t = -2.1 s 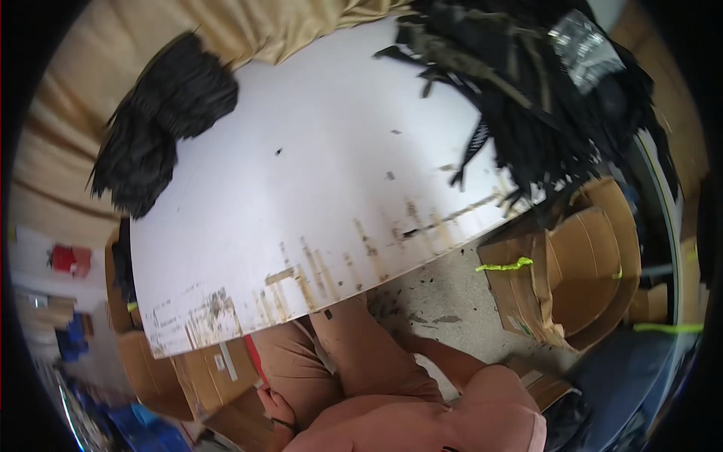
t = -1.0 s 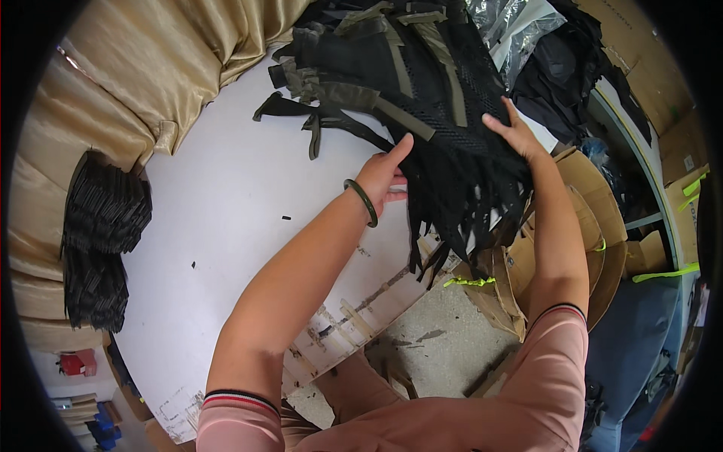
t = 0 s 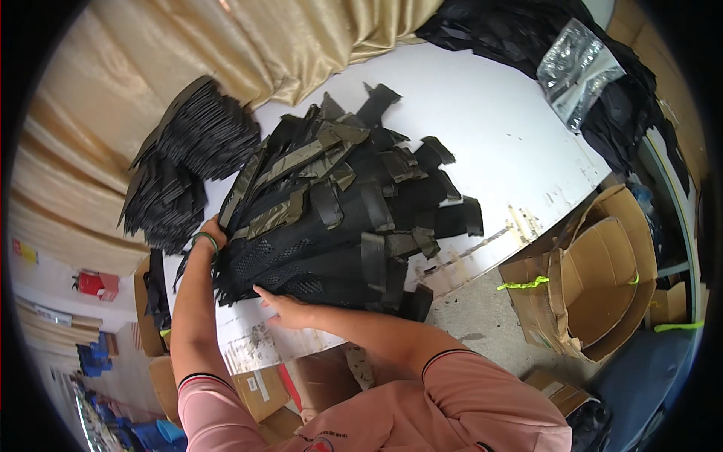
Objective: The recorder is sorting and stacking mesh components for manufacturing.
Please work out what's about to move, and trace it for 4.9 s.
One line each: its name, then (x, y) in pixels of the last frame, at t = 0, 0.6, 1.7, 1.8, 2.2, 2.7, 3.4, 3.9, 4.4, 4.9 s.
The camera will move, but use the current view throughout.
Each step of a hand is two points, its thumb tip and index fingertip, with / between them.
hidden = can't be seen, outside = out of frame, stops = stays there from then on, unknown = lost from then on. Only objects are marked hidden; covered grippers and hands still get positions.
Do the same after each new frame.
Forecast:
pile of black and olive mesh pieces: (328, 215) (293, 228) (293, 228) (293, 228) (300, 227) (280, 209) (276, 233) stops
tapered black and olive mesh piece: hidden hidden hidden hidden hidden (340, 272) (334, 332) (367, 346) (366, 356) (370, 360)
left hand: (215, 241)/(209, 226) (289, 417)/(291, 418) (335, 387)/(337, 382) (302, 383)/(306, 383) (311, 320)/(291, 295) (328, 289)/(321, 273) (369, 309)/(366, 300) (380, 317)/(374, 315) (380, 326)/(376, 323) (385, 337)/(379, 335)
right hand: (258, 334)/(250, 291) (443, 347)/(439, 346) (457, 336)/(458, 337) (458, 333)/(459, 332) (371, 331)/(360, 304) (389, 255)/(379, 233) (384, 308)/(378, 281) (386, 292)/(383, 286) (387, 317)/(385, 308) (384, 317)/(385, 319)

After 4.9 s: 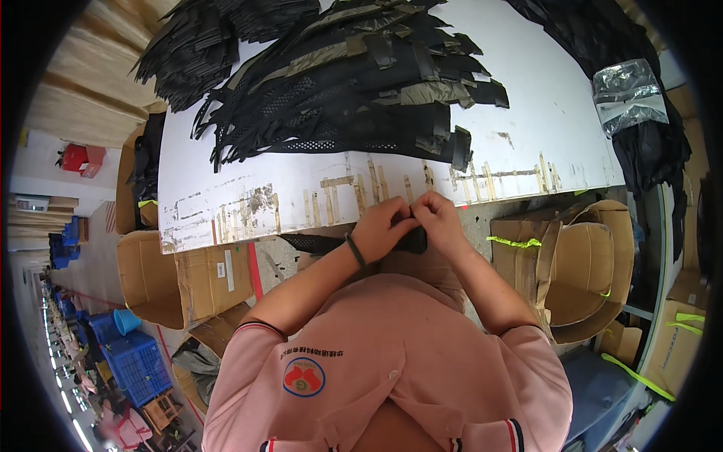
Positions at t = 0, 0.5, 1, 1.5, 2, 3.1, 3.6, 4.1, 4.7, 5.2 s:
tapered black and olive mesh piece: (395, 242) (383, 237) (380, 252) (381, 251) (377, 252) (397, 265) (390, 268) stops
tapered black and olive mesh piece: hidden hidden hidden hidden hidden (377, 131) (379, 217) (388, 229) (386, 240) (380, 237)
left hand: (413, 225)/(407, 222) (392, 210)/(400, 204) (407, 227)/(407, 223) (408, 221)/(405, 224) (403, 221)/(407, 217) (371, 267)/(366, 255) (418, 205)/(419, 197) (414, 217)/(405, 214) (404, 213)/(413, 207) (413, 223)/(409, 224)
right hand: (415, 206)/(414, 209) (416, 228)/(405, 232) (441, 208)/(445, 205) (418, 227)/(425, 224) (427, 225)/(428, 230) (446, 126)/(458, 112) (425, 203)/(439, 177) (428, 187)/(428, 187) (431, 226)/(420, 230) (457, 191)/(464, 182)

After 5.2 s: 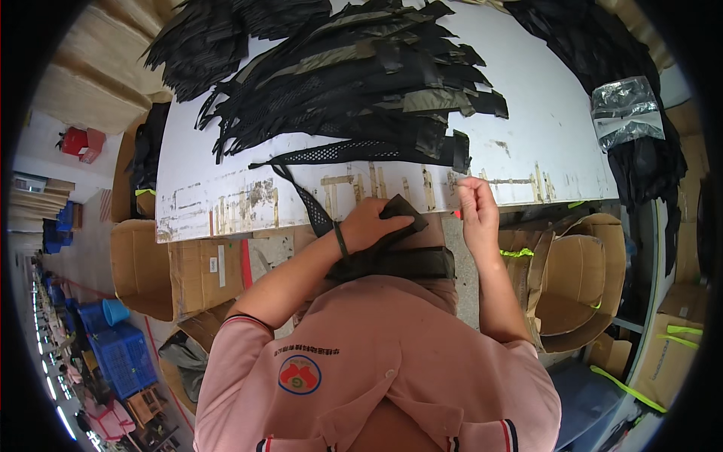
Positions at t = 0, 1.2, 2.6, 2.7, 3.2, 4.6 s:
tapered black and olive mesh piece: (378, 233) (392, 260) (392, 260) (392, 260) (392, 260) hidden
tapered black and olive mesh piece: (377, 150) (348, 183) (361, 227) (361, 228) (373, 237) (386, 259)
left hand: (411, 222)/(406, 224) (399, 216)/(412, 193) (401, 215)/(401, 209) (399, 212)/(401, 205) (400, 212)/(405, 207) (320, 279)/(309, 271)
right hand: (454, 193)/(461, 185) (421, 200)/(428, 193) (420, 210)/(418, 210) (424, 207)/(421, 208) (428, 213)/(429, 208) (454, 218)/(464, 215)

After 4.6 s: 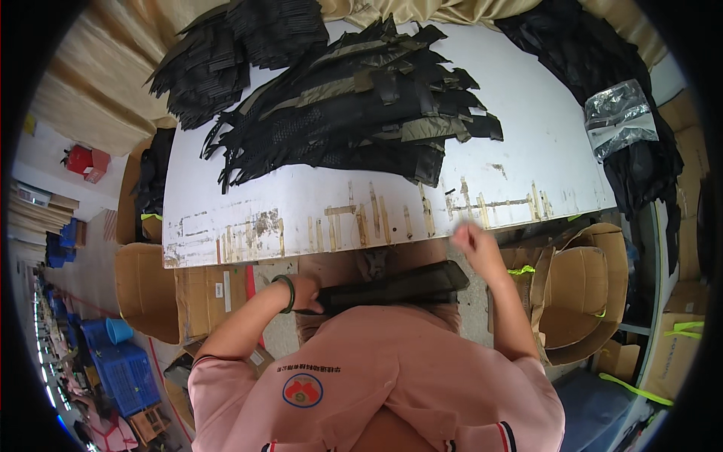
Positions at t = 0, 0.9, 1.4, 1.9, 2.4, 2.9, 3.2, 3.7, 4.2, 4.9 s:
tapered black and olive mesh piece: (390, 287) (407, 298) (407, 298) (407, 298) (407, 298) (407, 298) (407, 298) (407, 298) (407, 298) hidden
tapered black and olive mesh piece: (367, 160) (375, 246) (380, 244) (377, 254) (371, 256) (372, 264) (379, 266) (380, 266) (392, 262) (400, 283)
left hand: (326, 306)/(315, 298) (413, 223)/(410, 222) (410, 213)/(406, 212) (412, 240)/(404, 234) (417, 265)/(409, 258) (401, 249)/(404, 244) (396, 238)/(406, 235) (408, 246)/(407, 247) (390, 275)/(379, 271) (368, 300)/(356, 292)
right hand: (454, 243)/(464, 240) (418, 236)/(429, 219) (413, 244)/(427, 223) (421, 236)/(424, 225) (422, 229)/(425, 230) (421, 241)/(416, 245) (416, 255)/(408, 252) (428, 236)/(434, 232) (429, 244)/(434, 244) (405, 183)/(411, 155)

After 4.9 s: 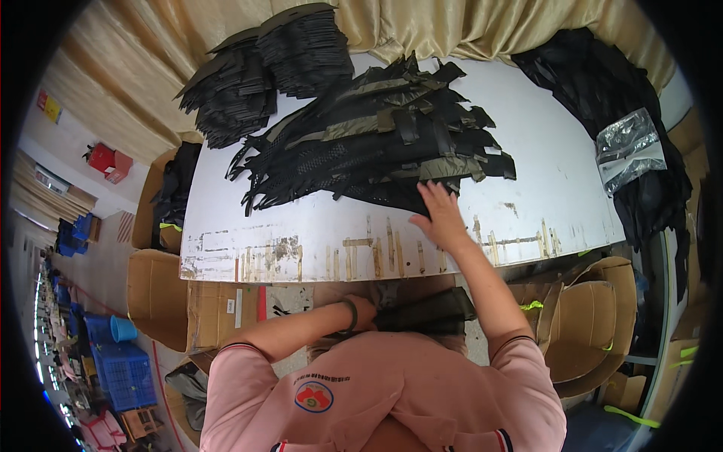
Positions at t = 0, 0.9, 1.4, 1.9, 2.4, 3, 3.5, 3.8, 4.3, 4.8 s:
tapered black and olive mesh piece: (393, 195) (388, 206) (370, 276) (383, 284) (382, 286) (384, 293) (379, 277) (380, 281) (391, 278) (393, 310)
left hand: (377, 328)/(366, 320) (385, 221)/(402, 208) (422, 264)/(423, 251) (424, 270)/(414, 264) (422, 286)/(415, 280) (411, 264)/(423, 264) (416, 260)/(411, 259) (409, 250)/(409, 262) (411, 283)/(405, 282) (363, 314)/(354, 302)
right hand: (419, 218)/(425, 191) (443, 227)/(439, 222) (430, 273)/(437, 250) (435, 263)/(436, 257) (439, 269)/(437, 276) (426, 290)/(418, 281) (448, 253)/(453, 242) (452, 254)/(453, 250) (449, 260)/(451, 257) (461, 285)/(469, 283)

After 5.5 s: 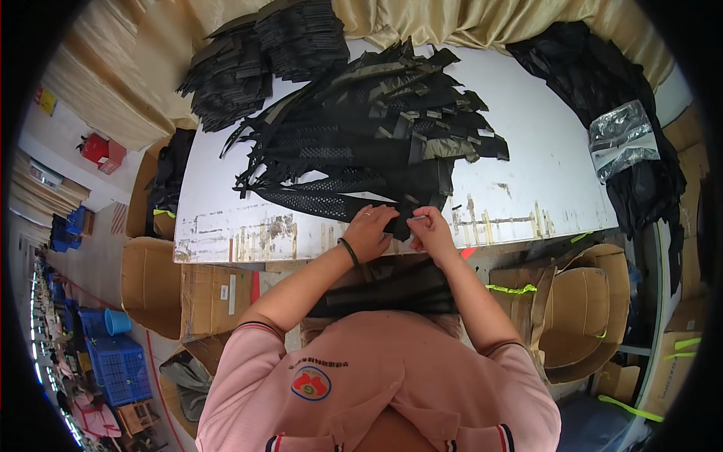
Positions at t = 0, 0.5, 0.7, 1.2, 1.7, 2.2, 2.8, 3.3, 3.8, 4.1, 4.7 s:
tapered black and olive mesh piece: (345, 208) (367, 237) (372, 240) (397, 252) (395, 243) (406, 249) (384, 251) (393, 288) (399, 289) stops
tapered black and olive mesh piece: hidden hidden hidden hidden hidden hidden (382, 187) (382, 187) (370, 235) (374, 248) (371, 258)
left hand: (389, 237)/(397, 216) (402, 230)/(396, 230) (386, 232)/(381, 229) (398, 243)/(391, 239) (399, 228)/(393, 226) (401, 214)/(409, 214) (409, 239)/(405, 239) (352, 311)/(344, 304) (419, 232)/(428, 223) (418, 235)/(410, 231) (424, 255)/(418, 250)
right hand: (413, 220)/(418, 218) (407, 233)/(412, 218) (400, 232)/(398, 224) (409, 226)/(411, 223) (403, 215)/(398, 216) (419, 239)/(415, 239) (425, 238)/(429, 231) (454, 194)/(465, 202) (432, 225)/(441, 212) (431, 233)/(432, 214) (429, 230)/(431, 241)

